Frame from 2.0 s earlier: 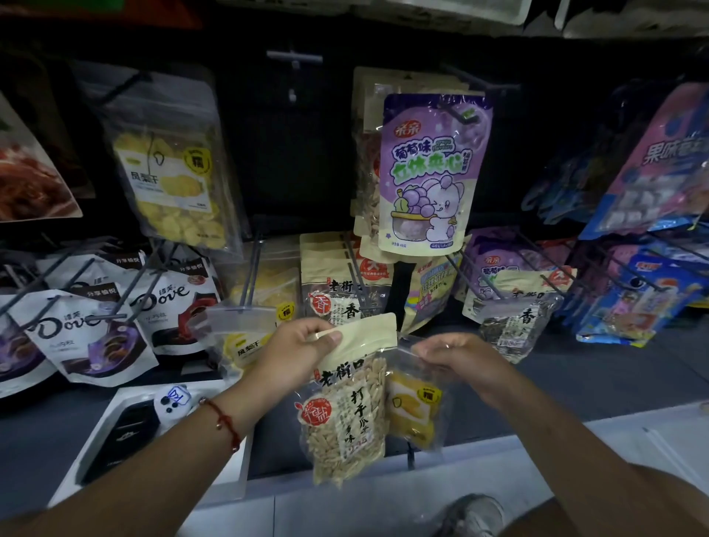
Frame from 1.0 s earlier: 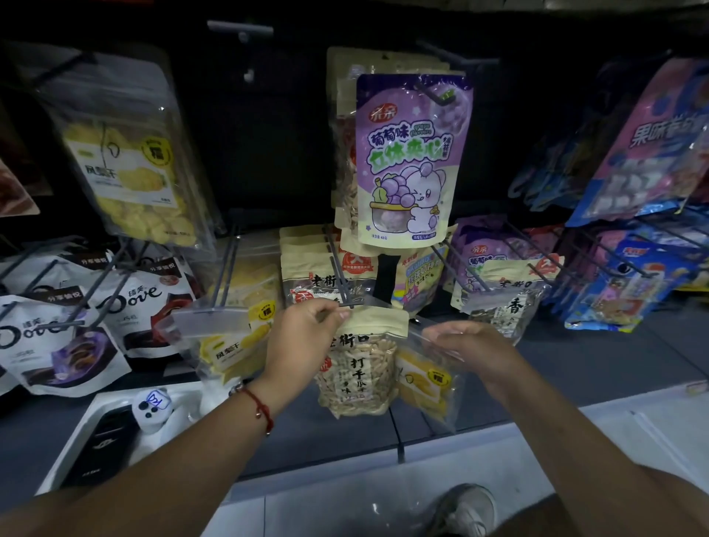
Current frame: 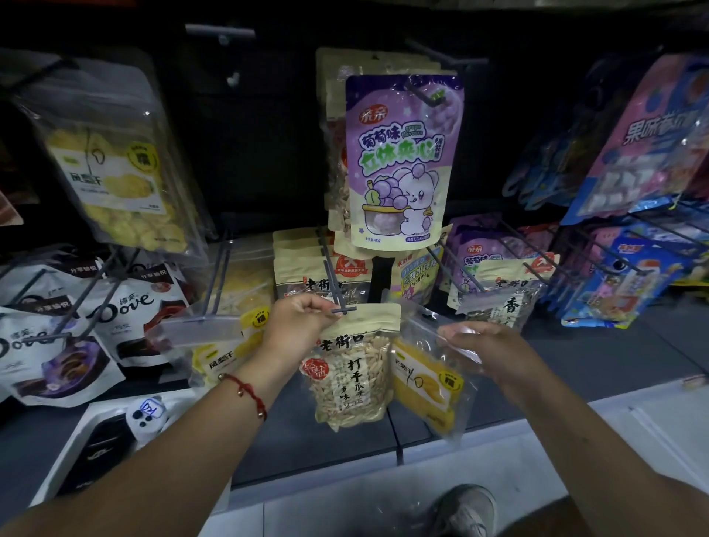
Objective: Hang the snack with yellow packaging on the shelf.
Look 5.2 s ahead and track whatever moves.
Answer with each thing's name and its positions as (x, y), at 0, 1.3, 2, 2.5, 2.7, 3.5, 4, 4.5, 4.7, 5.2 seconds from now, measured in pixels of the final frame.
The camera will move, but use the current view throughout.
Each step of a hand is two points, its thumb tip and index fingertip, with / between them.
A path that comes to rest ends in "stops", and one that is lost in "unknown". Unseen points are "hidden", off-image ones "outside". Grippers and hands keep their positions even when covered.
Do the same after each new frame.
beige bag of pale sunflower seeds: (352, 365) (331, 350) stops
yellow dried mango bag: (429, 376) (400, 401) (210, 420) (133, 381) (105, 351) (105, 257) (116, 248) (116, 241) (117, 243) (87, 251)
left hand: (338, 317)/(335, 312) (378, 396)/(350, 345) (130, 396)/(142, 382) outside/(10, 350) outside outside outside outside outside (219, 312)/(209, 210)
right hand: (443, 334)/(437, 332) (446, 352)/(422, 337) (218, 293)/(226, 260) (92, 284)/(94, 277) (39, 230)/(48, 235) (70, 123)/(74, 124) (70, 115)/(105, 144) (77, 112)/(96, 138) (87, 123)/(124, 148) (256, 256)/(290, 189)

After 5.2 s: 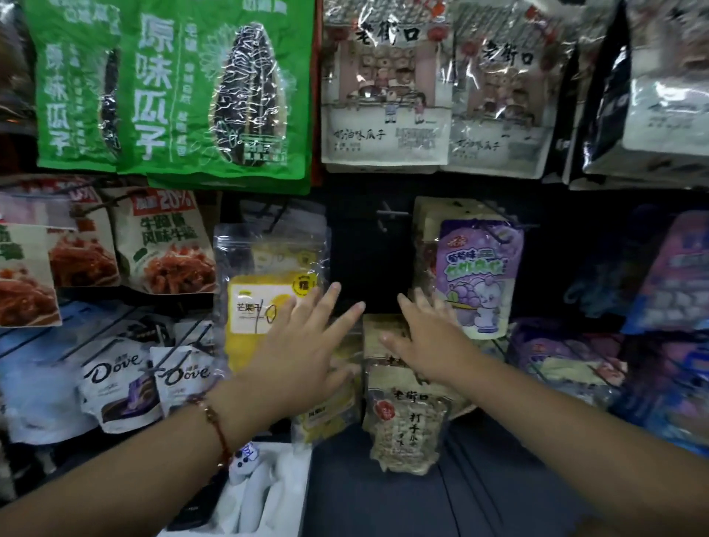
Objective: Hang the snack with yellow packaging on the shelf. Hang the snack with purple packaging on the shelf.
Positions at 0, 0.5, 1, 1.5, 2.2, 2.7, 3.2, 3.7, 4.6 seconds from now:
purple grape candy pouch: (476, 277) (476, 277) (480, 284) (507, 328) (536, 479) (542, 496) (601, 495) outside (700, 440)
left hand: (364, 360)/(362, 298) (466, 339)/(462, 283) (472, 308)/(461, 277) (522, 362)/(474, 300) (541, 479)/(537, 476) (538, 454)/(533, 442) (590, 449)/(589, 462) (688, 429)/(690, 442) (683, 392)/(684, 404)
right hand: (379, 328)/(400, 287) (500, 309)/(533, 282) (490, 276)/(494, 279) (531, 318)/(519, 313) (550, 467)/(534, 458) (544, 486)/(535, 484) (603, 484)/(609, 477) outside (698, 392)/(696, 399)

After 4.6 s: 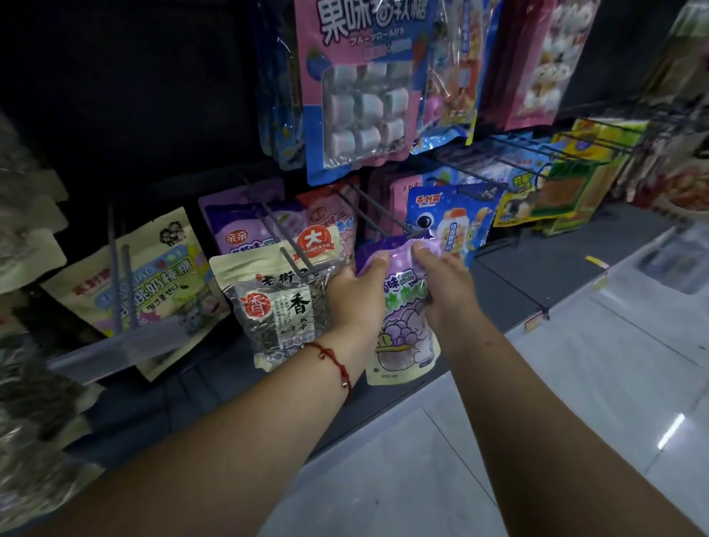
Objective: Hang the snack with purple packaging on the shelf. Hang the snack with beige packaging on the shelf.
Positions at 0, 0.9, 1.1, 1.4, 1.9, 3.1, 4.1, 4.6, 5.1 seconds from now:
purple grape candy pouch: (401, 310) (407, 313) (403, 308) (395, 297) (369, 279) stops
beige bag of dark sunflower seeds: (282, 301) (282, 301) (282, 301) (282, 301) (282, 301) (287, 303) (268, 316) (296, 349) (315, 395)
left hand: (385, 250)/(387, 267) (390, 252)/(397, 269) (385, 243)/(390, 256) (374, 244)/(373, 263) (366, 334)/(348, 297) (244, 369)/(247, 308) (271, 332)/(269, 308) (243, 329)/(257, 324) (248, 373)/(270, 381)
right hand: (407, 242)/(414, 248) (409, 245)/(416, 252) (406, 243)/(413, 250) (410, 243)/(411, 249) (400, 293)/(432, 269) (318, 329)/(329, 290) (261, 311)/(269, 295) (310, 307)/(334, 304) (332, 344)/(338, 349)

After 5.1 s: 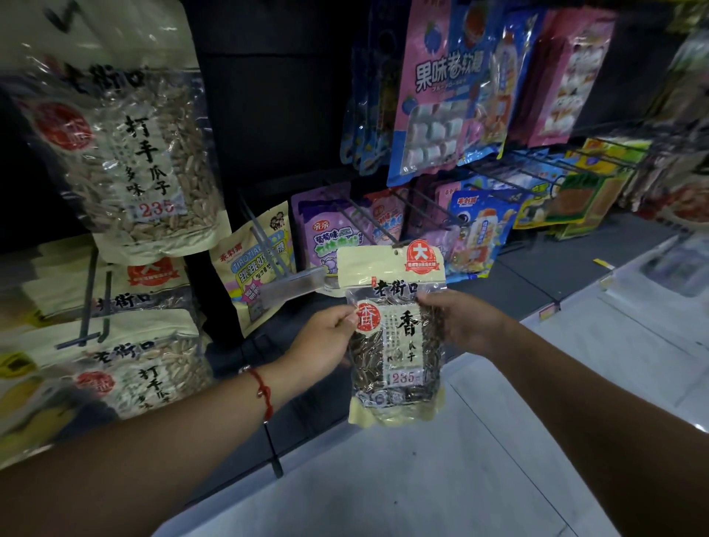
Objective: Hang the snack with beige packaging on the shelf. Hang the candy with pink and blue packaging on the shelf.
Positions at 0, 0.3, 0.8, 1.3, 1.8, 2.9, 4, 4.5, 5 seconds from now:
beige bag of dark sunflower seeds: (395, 334) (403, 346) (333, 313) (203, 279) (182, 226) (180, 189) (167, 188) stops
left hand: (354, 314)/(366, 321) (368, 323)/(376, 333) (314, 352)/(304, 320) (109, 315)/(124, 268) (14, 210)/(58, 190) (110, 198)/(88, 187) (257, 317)/(241, 210) (366, 284)/(359, 192) (411, 211)/(405, 152)
right hand: (410, 297)/(412, 303) (424, 304)/(422, 313) (353, 251)/(349, 261) (161, 131)/(181, 136) (121, 59)/(142, 65) (112, 175)/(200, 164) (330, 285)/(354, 199) (494, 318)/(512, 256) (503, 243)/(526, 203)

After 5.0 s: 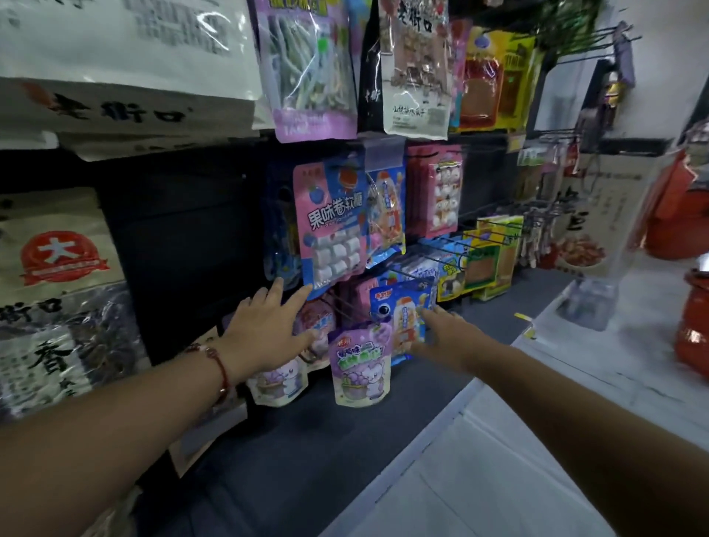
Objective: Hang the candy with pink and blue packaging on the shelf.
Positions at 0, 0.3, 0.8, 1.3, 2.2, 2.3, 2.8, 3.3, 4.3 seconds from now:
pink and blue candy bag: (332, 225) (331, 220) (332, 217) (365, 238) (395, 231) (403, 232) (410, 338) (423, 384) (416, 329)
blue candy machine bag: (401, 318) (401, 318) (401, 318) (401, 318) (401, 318) (401, 318) (401, 318) (401, 318) (401, 300)
left hand: (319, 330)/(308, 279) (327, 271)/(317, 246) (352, 247)/(349, 247) (355, 253)/(358, 267) (398, 234)/(401, 245) (402, 244)/(405, 253) (387, 305)/(388, 303) (406, 333)/(403, 330) (413, 304)/(413, 302)
right hand: (402, 343)/(417, 302) (373, 266)/(391, 242) (338, 228)/(334, 242) (385, 240)/(379, 255) (430, 235)/(418, 241) (436, 239)/(424, 243) (440, 343)/(436, 343) (443, 383)/(438, 390) (414, 290)/(411, 279)

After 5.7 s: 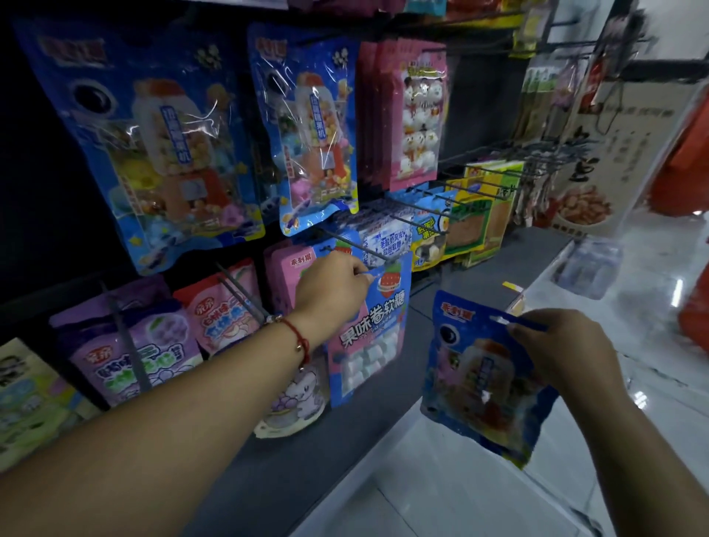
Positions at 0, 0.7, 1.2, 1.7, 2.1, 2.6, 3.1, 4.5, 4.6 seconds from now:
pink and blue candy bag: (369, 323) (371, 318) (349, 296) (320, 255) hidden hidden hidden hidden hidden
blue candy machine bag: (487, 379) (458, 372) (464, 366) (384, 404) (235, 474) (85, 346) (82, 244) (87, 137) (87, 139)
left hand: (368, 271)/(360, 295) (372, 266)/(364, 281) (336, 263)/(331, 278) (376, 294)/(366, 298) (300, 271)/(283, 286) (173, 185)/(165, 204) (153, 139)/(136, 121) (161, 131)/(144, 148) (160, 142)/(145, 153)
right hand: (515, 321)/(511, 320) (471, 310)/(469, 307) (471, 305)/(468, 297) (425, 291)/(425, 287) (372, 259)/(376, 248) (286, 246)/(319, 219) (228, 180)/(293, 145) (203, 238)/(256, 187) (203, 242)/(258, 190)

